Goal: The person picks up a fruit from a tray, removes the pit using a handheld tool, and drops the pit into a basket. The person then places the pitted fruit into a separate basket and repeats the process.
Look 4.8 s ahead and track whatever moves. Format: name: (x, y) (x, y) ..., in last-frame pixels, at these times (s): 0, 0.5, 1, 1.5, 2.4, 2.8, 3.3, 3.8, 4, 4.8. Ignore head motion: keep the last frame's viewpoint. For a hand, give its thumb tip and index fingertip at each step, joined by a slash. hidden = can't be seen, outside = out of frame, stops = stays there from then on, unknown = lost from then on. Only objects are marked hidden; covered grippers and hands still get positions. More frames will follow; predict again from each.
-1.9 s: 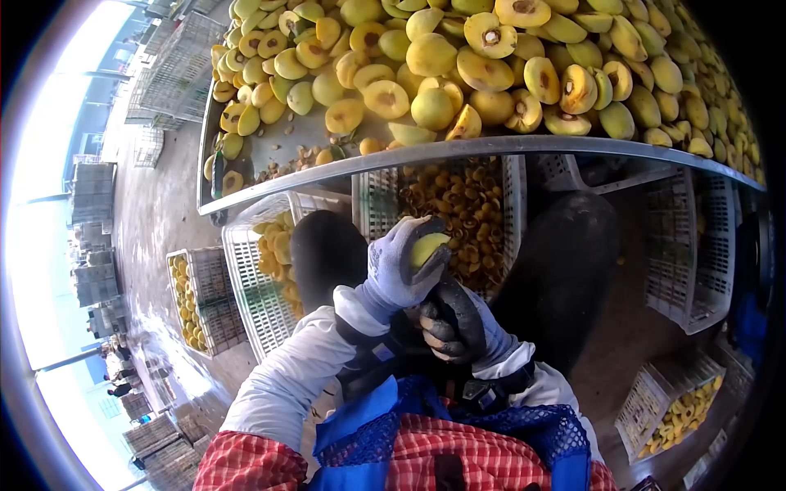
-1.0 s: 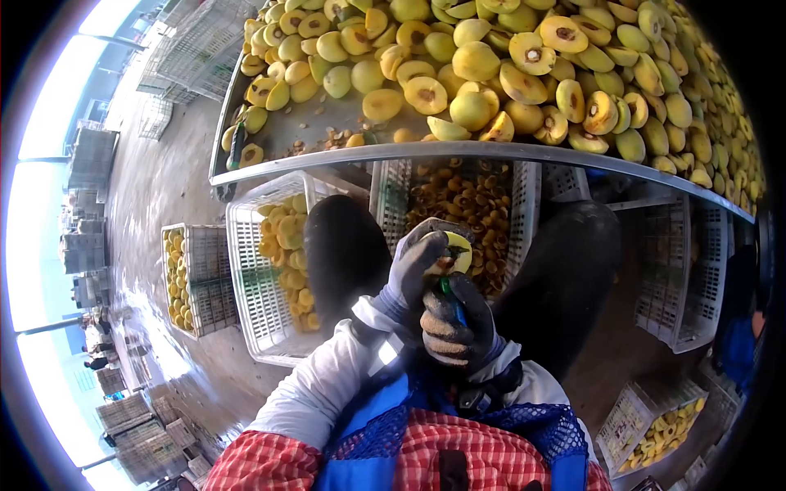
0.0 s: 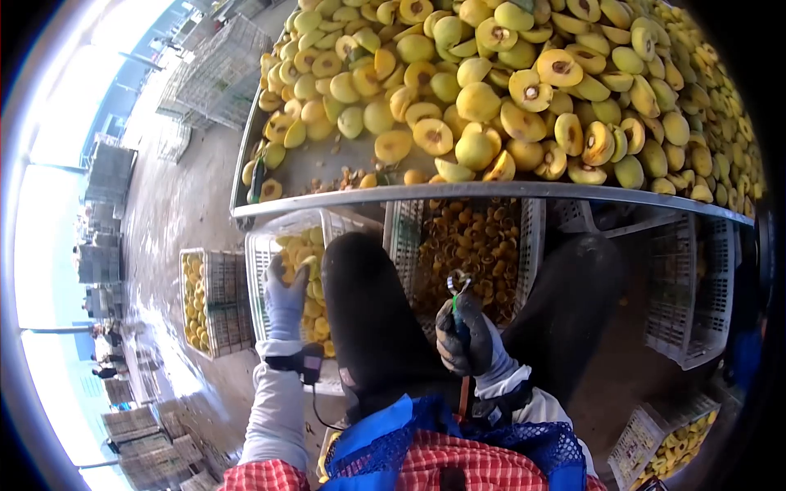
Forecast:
green and blue pitting tool: (457, 307) (478, 271) (460, 288) (468, 304) (481, 269) (473, 293) (480, 301) (485, 307) (461, 283) (490, 274)
yellow peach half: (393, 146) (411, 146) (456, 254) (350, 258) hidden hidden hidden hidden hidden hidden
yellow peach half: hidden (445, 142) (445, 142) (445, 142) (463, 246) (461, 263) (475, 272) (392, 255) hidden hidden
yellow-green peach half: (454, 171) (454, 171) (454, 171) (454, 171) (454, 171) (454, 171) (454, 171) (454, 171) (454, 171) (471, 248)
peach pit: hidden hidden hidden hidden (477, 243) (473, 266) (484, 279) (483, 277) hidden hidden
left hand: (302, 266)/(282, 256) (426, 155)/(418, 136) (451, 229)/(464, 226) (351, 252)/(337, 232) (473, 221)/(473, 214) (464, 246)/(470, 239) (483, 256)/(489, 249) (397, 251)/(390, 228) (368, 200)/(347, 182) (479, 227)/(473, 207)
right hand: (469, 295)/(447, 323) (479, 275)/(462, 283) (446, 304)/(448, 284) (479, 293)/(449, 318) (473, 279)/(479, 262) (464, 305)/(464, 282) (471, 314)/(473, 292) (496, 294)/(475, 321) (472, 286)/(450, 315) (479, 283)/(482, 270)

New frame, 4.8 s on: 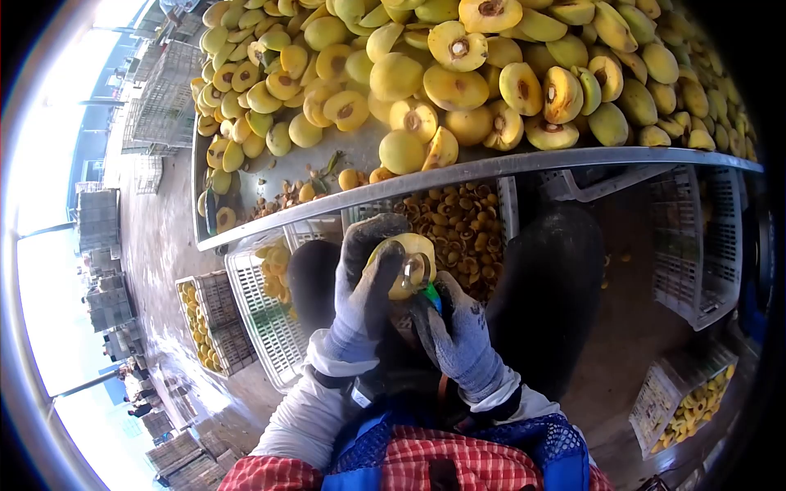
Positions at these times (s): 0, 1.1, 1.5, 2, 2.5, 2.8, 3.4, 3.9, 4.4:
green and blue pitting tool: (430, 292) (429, 328) (424, 283) (449, 275) (425, 321) (420, 329) (418, 332) (422, 348) (413, 335)
yellow-green peach half: (403, 265) (304, 285) hidden hidden hidden hidden hidden hidden hidden
yellow-green peach half: (402, 151) (402, 151) (401, 200) (399, 278) (405, 300) (412, 306) (403, 303) (415, 310) hidden
peach pit: (415, 268) (425, 287) hidden hidden hidden hidden hidden hidden hidden
left hand: (396, 250)/(394, 219) (324, 282)/(299, 266) (401, 160)/(382, 132) (404, 280)/(402, 236) (394, 281)/(401, 265) (411, 292)/(409, 274) (417, 298)/(407, 280) (420, 301)/(422, 284) (282, 275)/(262, 262)
right hand: (416, 307)/(422, 288) (439, 310)/(417, 351) (430, 294)/(407, 317) (430, 287)/(431, 275) (411, 332)/(420, 313) (426, 338)/(414, 361) (426, 328)/(416, 359) (429, 326)/(421, 366) (423, 324)/(401, 356)

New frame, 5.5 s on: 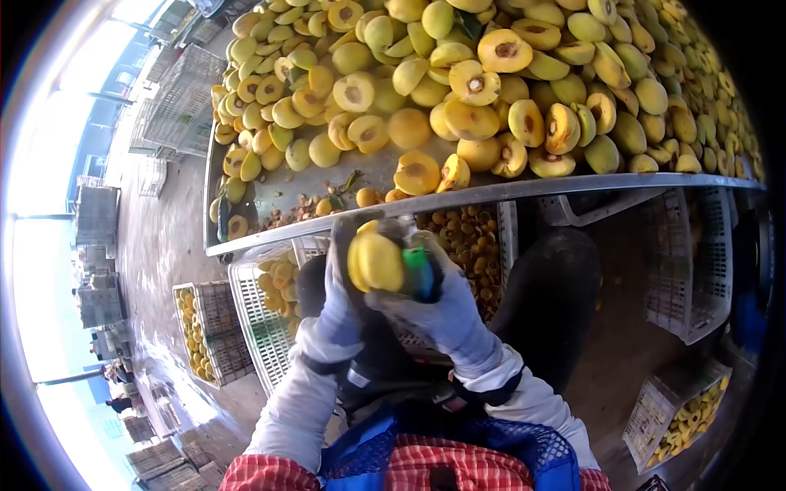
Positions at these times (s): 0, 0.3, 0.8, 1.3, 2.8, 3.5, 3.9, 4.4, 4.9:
green and blue pitting tool: (416, 260) (431, 189) (408, 304) (424, 346) (456, 283) (431, 323) (425, 347) (410, 309) (450, 286)
yellow peach half: (367, 259) (345, 234) (383, 277) (427, 302) hidden hidden hidden hidden hidden
yellow peach half: (386, 263) (374, 158) (409, 123) stops
yellow peach half: (416, 173) (416, 173) (416, 173) (416, 173) (421, 278) (400, 297) (424, 307) hidden hidden
yellow peach half: (409, 128) (409, 128) (409, 128) (409, 128) (409, 128) (409, 128) (409, 128) (409, 128) (438, 240)
left hand: (346, 241)/(367, 214) (333, 231)/(340, 208) (368, 267)/(381, 248) (398, 285)/(430, 278) (407, 269)/(414, 242) (401, 287)/(406, 270) (404, 297)/(424, 292) (364, 192)/(341, 176) (426, 245)/(431, 231)
right hand: (380, 283)/(394, 234) (396, 212)/(407, 199) (401, 314)/(408, 305) (441, 324)/(418, 370) (434, 291)/(436, 273) (417, 334)/(427, 324) (440, 328)/(429, 366) (418, 313)/(395, 319) (441, 297)/(449, 284)

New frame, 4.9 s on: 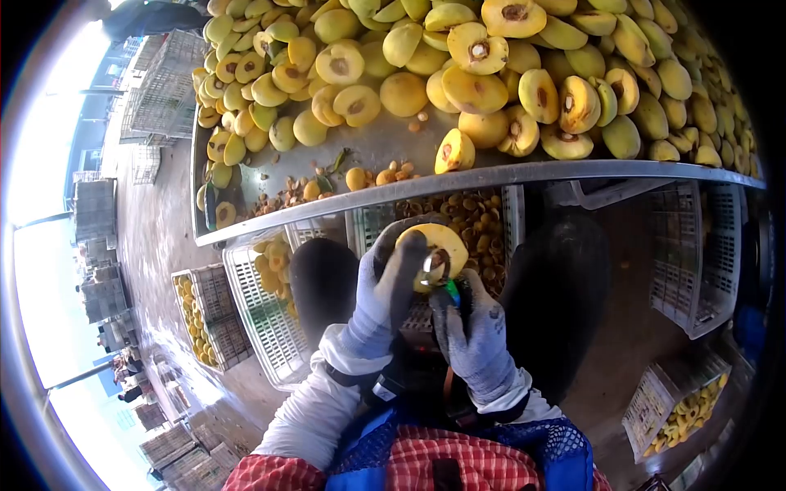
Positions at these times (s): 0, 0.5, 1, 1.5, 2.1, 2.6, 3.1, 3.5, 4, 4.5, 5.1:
green and blue pitting tool: (450, 287) (440, 322) (415, 352) (394, 361) (391, 352) (431, 336) (434, 302) (435, 299) (424, 319) (450, 311) (421, 306)
yellow peach half: (432, 253) (419, 311) (402, 324) (377, 330) (386, 314) (273, 313) hidden hidden hidden hidden hidden
yellow peach half: hidden hidden hidden hidden hidden hidden hidden hidden hidden (399, 336) (403, 278)
peach pit: (434, 263) (430, 303) hidden hidden (391, 314) (422, 306) hidden hidden hidden hidden hidden
left hand: (421, 242)/(428, 223) (413, 291)/(416, 265) (408, 301)/(411, 288) (372, 301)/(380, 301) (356, 290)/(375, 290) (263, 304)/(262, 294) outside outside (327, 100)/(304, 65) (399, 344)/(372, 285) (377, 264)/(388, 246)
right hand: (439, 299)/(448, 284) (425, 336)/(428, 321) (425, 330)/(409, 368) (402, 335)/(386, 371) (400, 341)/(390, 372) (435, 313)/(414, 334) (434, 289)/(418, 305) (431, 285)/(416, 295) (416, 315)/(410, 333) (431, 320)/(406, 319) (418, 323)/(427, 307)

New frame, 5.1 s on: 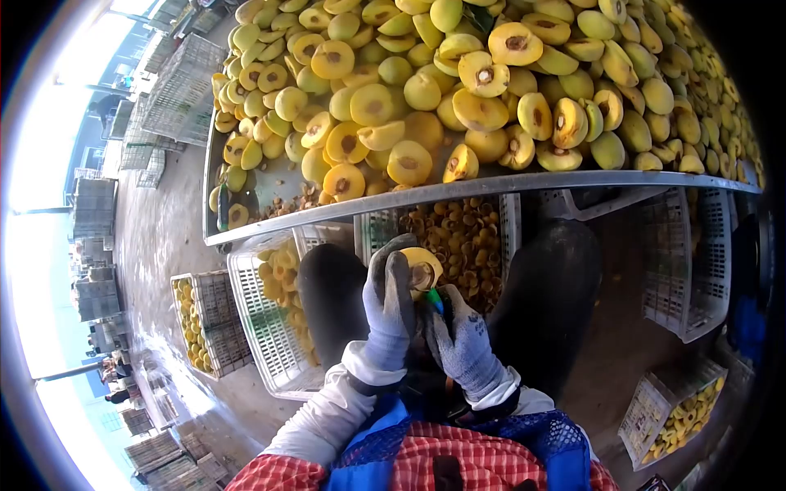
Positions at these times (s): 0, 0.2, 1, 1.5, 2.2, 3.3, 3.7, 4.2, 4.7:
green and blue pitting tool: (432, 296) (431, 307) (415, 339) (425, 331) (446, 278) (459, 300) (435, 326) (439, 334) (433, 342)
yellow peach half: (416, 270) (422, 280) (408, 305) (327, 301) hidden hidden hidden hidden hidden
orange-yellow peach half: (344, 183) (344, 183) (344, 183) (344, 183) (367, 211) (425, 289) (407, 306) (418, 308) (386, 311)
peach pit: (420, 276) (422, 287) (406, 310) (448, 329) hidden hidden hidden hidden hidden
left hand: (395, 256)/(403, 242) (401, 266)/(411, 251) (393, 290)/(407, 288) (306, 294)/(309, 281) (369, 196)/(365, 187) (417, 300)/(406, 268) (398, 288)/(410, 278) (417, 297)/(420, 282) (355, 297)/(374, 286)
right hand: (429, 311)/(437, 298) (426, 326)/(433, 308) (426, 328)/(407, 359) (439, 321)/(418, 346) (440, 292)/(433, 289) (438, 318)/(444, 303) (429, 331)/(441, 325) (424, 348)/(431, 335) (439, 327)/(421, 363)

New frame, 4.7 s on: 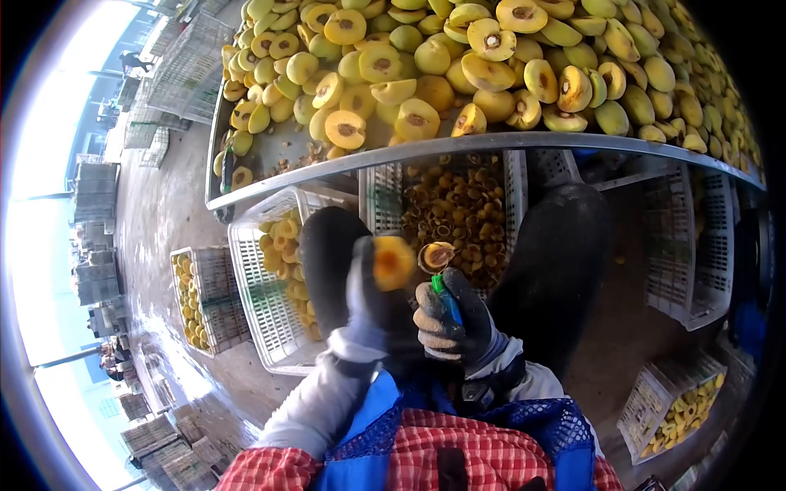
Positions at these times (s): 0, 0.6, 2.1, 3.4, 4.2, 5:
green and blue pitting tool: (441, 290) (429, 253) (451, 280) (426, 244) (441, 268) (433, 287)
orange-yellow peach half: (345, 129) (365, 104) (429, 249) hidden hidden hidden
yellow-green peach half: (322, 125) (322, 125) (322, 125) (399, 199) (425, 236) (272, 237)
left hand: (360, 244)/(380, 236) (375, 124)/(355, 109) (434, 250)/(430, 227) (371, 173)/(394, 171) (424, 236)/(422, 202) (275, 237)/(266, 225)
right hand: (447, 275)/(429, 311) (441, 247)/(421, 275) (444, 295)/(438, 278) (423, 251)/(422, 244) (423, 298)/(424, 268) (440, 269)/(425, 304)

